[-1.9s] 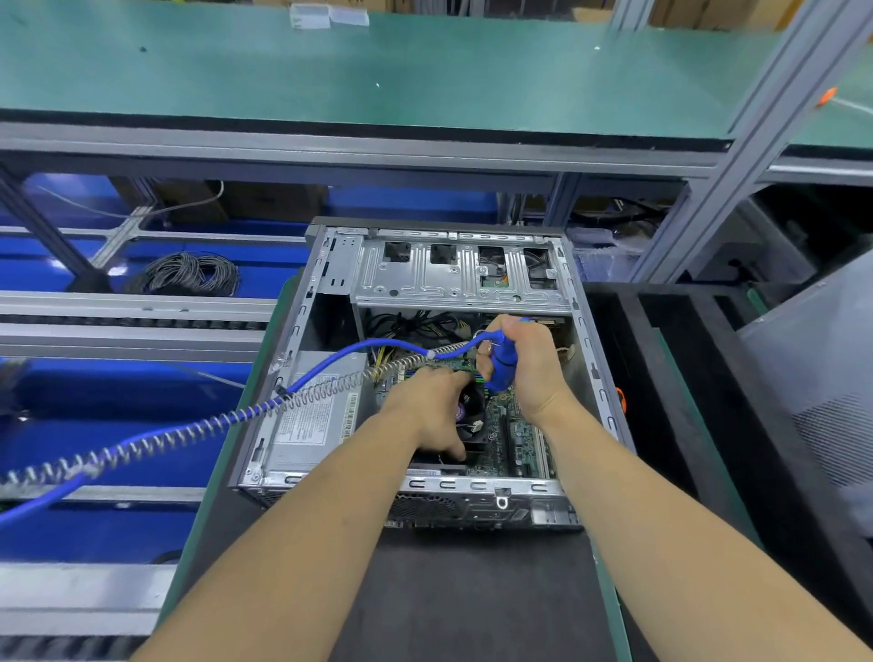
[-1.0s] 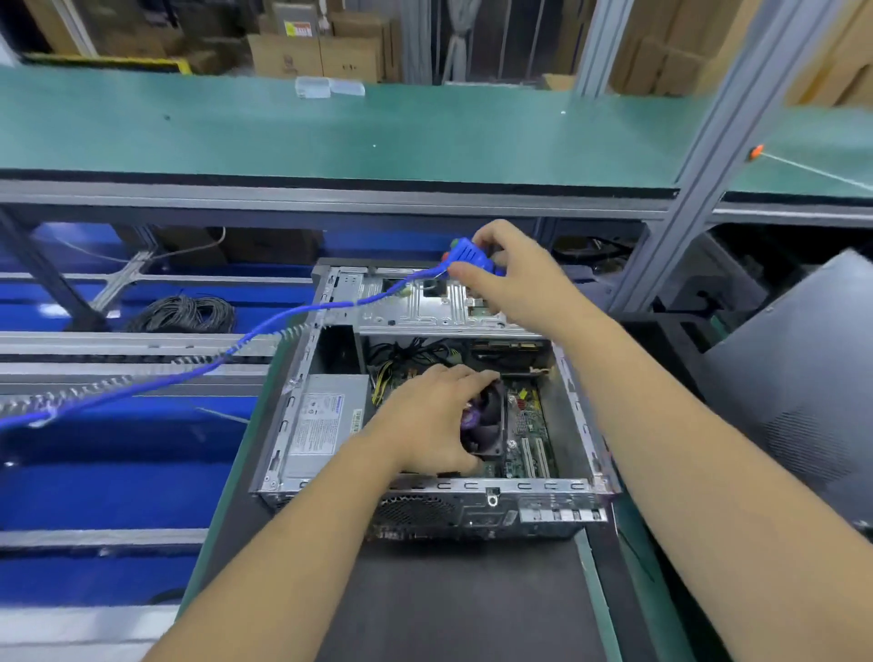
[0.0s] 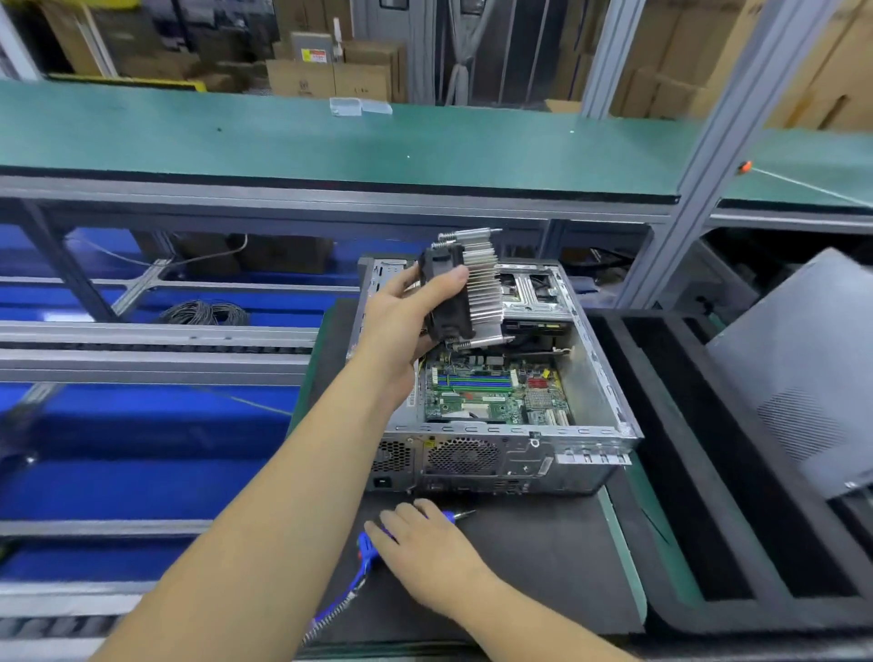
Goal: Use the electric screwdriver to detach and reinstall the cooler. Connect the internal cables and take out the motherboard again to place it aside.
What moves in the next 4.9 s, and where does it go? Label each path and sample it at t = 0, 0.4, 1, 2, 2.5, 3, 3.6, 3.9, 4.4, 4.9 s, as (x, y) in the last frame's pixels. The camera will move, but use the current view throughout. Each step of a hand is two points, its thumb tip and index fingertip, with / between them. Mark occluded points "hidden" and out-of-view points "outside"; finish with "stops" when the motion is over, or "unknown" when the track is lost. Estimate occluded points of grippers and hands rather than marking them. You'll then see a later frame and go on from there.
blue electric screwdriver: (402, 535) (419, 518) stops
CPU cooler (finned heatsink with fan): (461, 289) (503, 248) (785, 362) (754, 517) (748, 499) stops
left hand: (463, 280)/(449, 276) (463, 227)/(502, 236) (731, 339)/(725, 346) (682, 356)/(697, 355) (455, 386)/(460, 393) (472, 437)/(469, 443) (457, 432)/(459, 434) (480, 440)/(469, 424) (444, 411)/(452, 410) (444, 392)/(440, 376)
right hand: (400, 547)/(371, 512) (578, 326)/(562, 325) (815, 333)/(771, 343) (716, 433)/(715, 425) (536, 346)/(524, 342) (550, 419)/(551, 421) stops

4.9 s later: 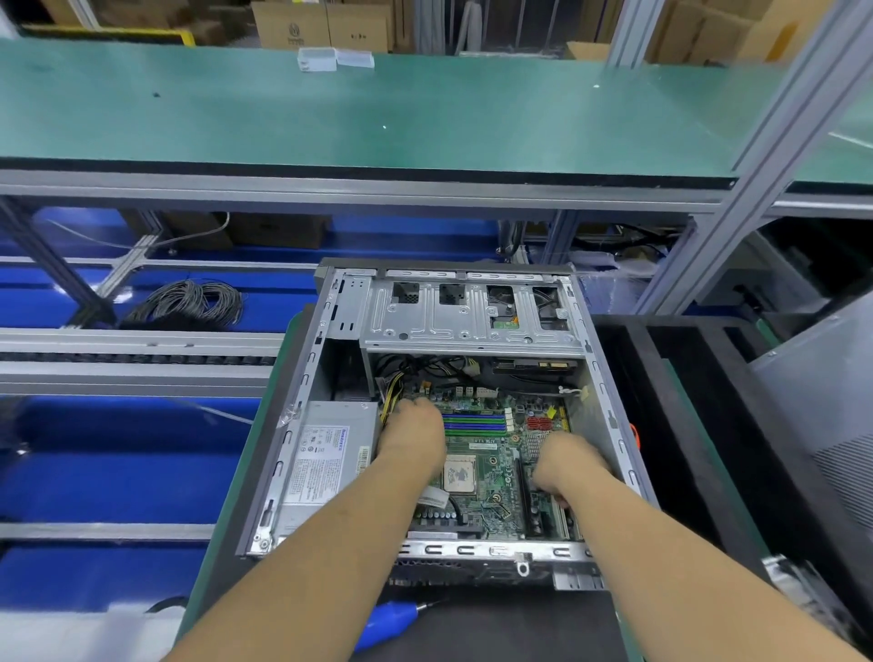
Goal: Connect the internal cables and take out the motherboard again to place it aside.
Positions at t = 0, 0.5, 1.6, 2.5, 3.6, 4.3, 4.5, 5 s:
green motherboard: (480, 463) (480, 467) (479, 450) (472, 444) (471, 434) (480, 435) (480, 436) (469, 426)
left hand: (419, 441)/(417, 415) (425, 407)/(400, 426) (429, 404)/(413, 408) (424, 427)/(418, 438) (482, 511)/(453, 481) (453, 481)/(442, 472) (455, 478)/(438, 472) (465, 497)/(463, 491)
right hand: (553, 478)/(554, 480) (552, 476)/(550, 474) (522, 505)/(536, 510) (492, 505)/(499, 506) (489, 507)/(501, 498) (493, 508)/(497, 506) (493, 500)/(498, 504) (475, 505)/(489, 499)

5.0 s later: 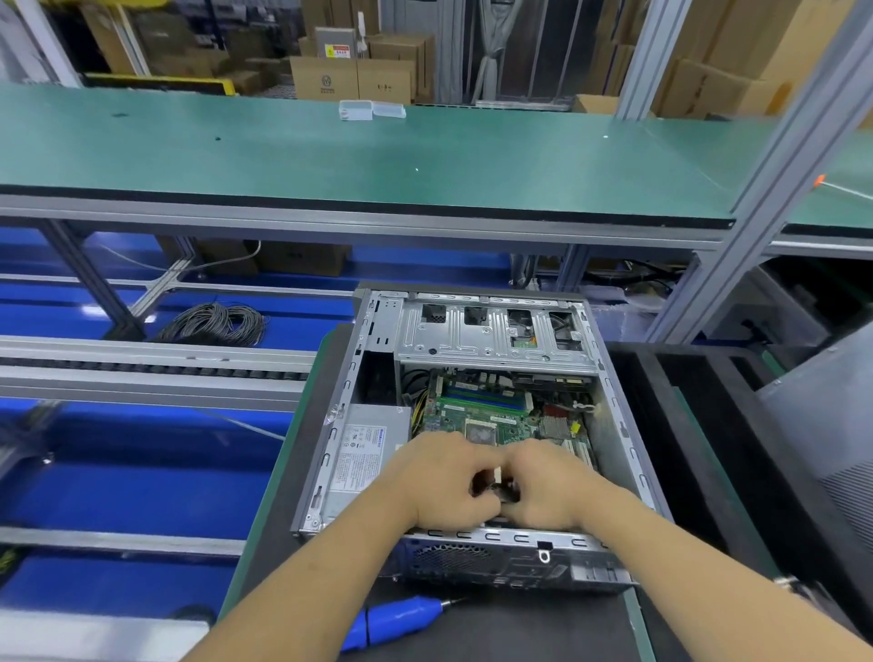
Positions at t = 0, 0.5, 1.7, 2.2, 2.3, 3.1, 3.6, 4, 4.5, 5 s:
green motherboard: (494, 430) (491, 416) (497, 457) (493, 474) stops
left hand: (491, 492)/(488, 488) (452, 393)/(459, 377) (462, 416)/(473, 424) (462, 423)/(469, 436) (462, 422)/(469, 437) (467, 425)/(469, 438) stops
right hand: (498, 505)/(511, 500) (499, 438)/(518, 444) (511, 505)/(491, 504) (479, 403)/(489, 405) (480, 397)/(492, 408) (463, 402)/(499, 396) (472, 407)/(510, 404) (472, 406)/(515, 417) (472, 406)/(511, 411) (472, 400)/(509, 407)

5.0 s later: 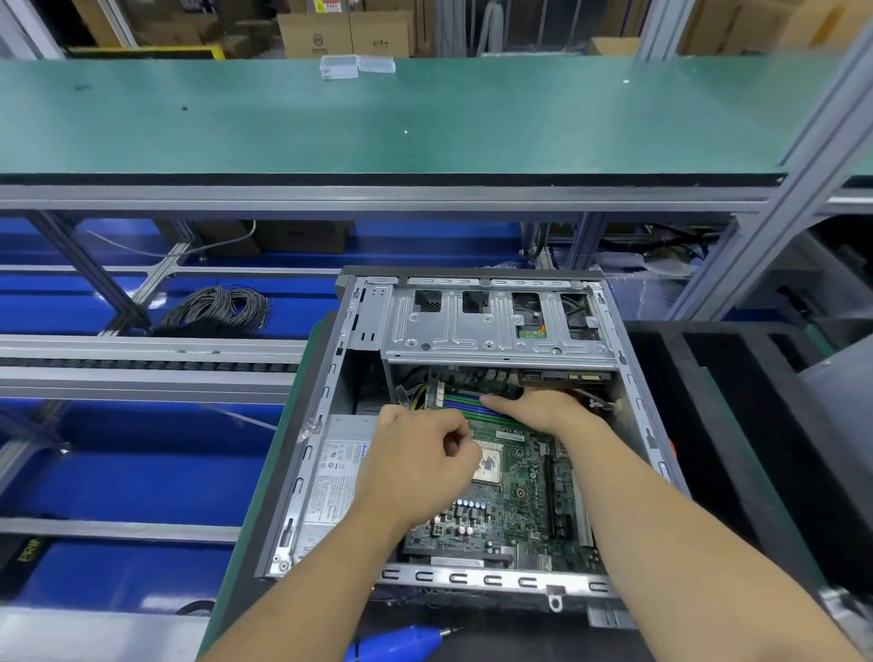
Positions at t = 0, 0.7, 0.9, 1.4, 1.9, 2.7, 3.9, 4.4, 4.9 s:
green motherboard: (502, 480) (499, 484) (503, 468) (506, 470) (506, 467) (506, 471) (495, 445) (487, 425) (487, 445)
left hand: (465, 439)/(471, 453) (463, 443)/(468, 451) (464, 441)/(470, 450) (465, 437)/(469, 448) (464, 429)/(464, 446) (449, 436)/(450, 451) (483, 508)/(468, 444) (436, 472)/(442, 439) (489, 497)/(464, 444)
right hand: (474, 398)/(517, 399) (500, 453)/(528, 458) (468, 533)/(521, 524) (501, 536)/(518, 526) (475, 528)/(517, 525) (491, 538)/(536, 534) (475, 443)/(534, 459) (470, 464)/(538, 468) (503, 448)/(558, 483)

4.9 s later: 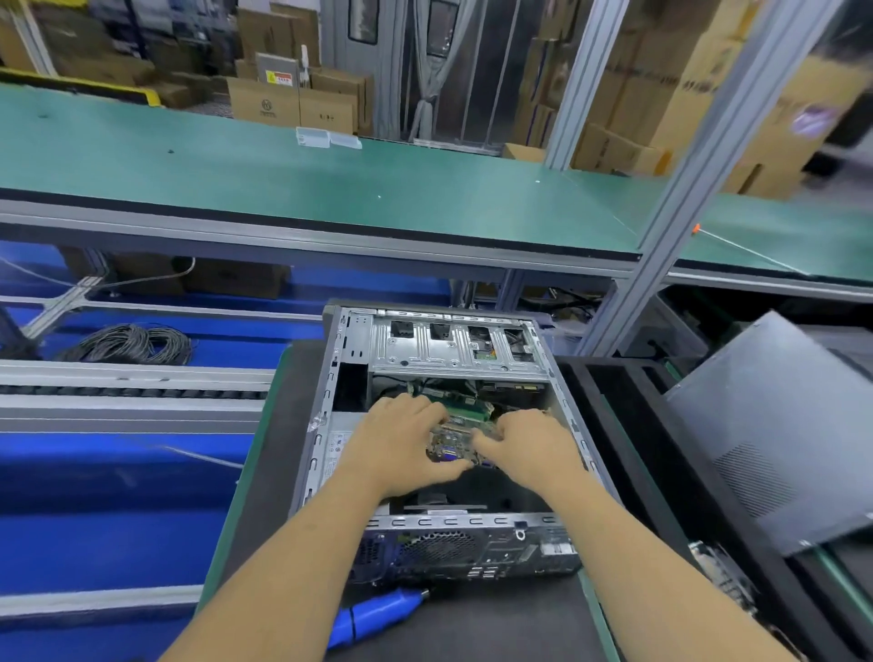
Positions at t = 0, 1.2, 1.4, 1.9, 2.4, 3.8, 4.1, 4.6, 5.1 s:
green motherboard: (461, 429) (496, 437) (507, 409) (505, 352) (586, 367) (754, 381) (716, 400) (696, 403) (673, 420)
left hand: (467, 461)/(441, 431) (363, 372)/(388, 387) (388, 371)/(402, 399) (453, 297)/(476, 303) (519, 321)/(552, 310) (675, 360)/(657, 323) (655, 385)/(654, 366) (609, 413)/(604, 403) (628, 407)/(626, 404)
right hand: (472, 432)/(513, 454) (492, 374)/(531, 392) (524, 334)/(568, 356) (584, 341)/(644, 370) (676, 372)/(707, 403) (758, 353)/(785, 349) (718, 377)/(744, 371) (700, 385)/(729, 379) (682, 407)/(696, 401)

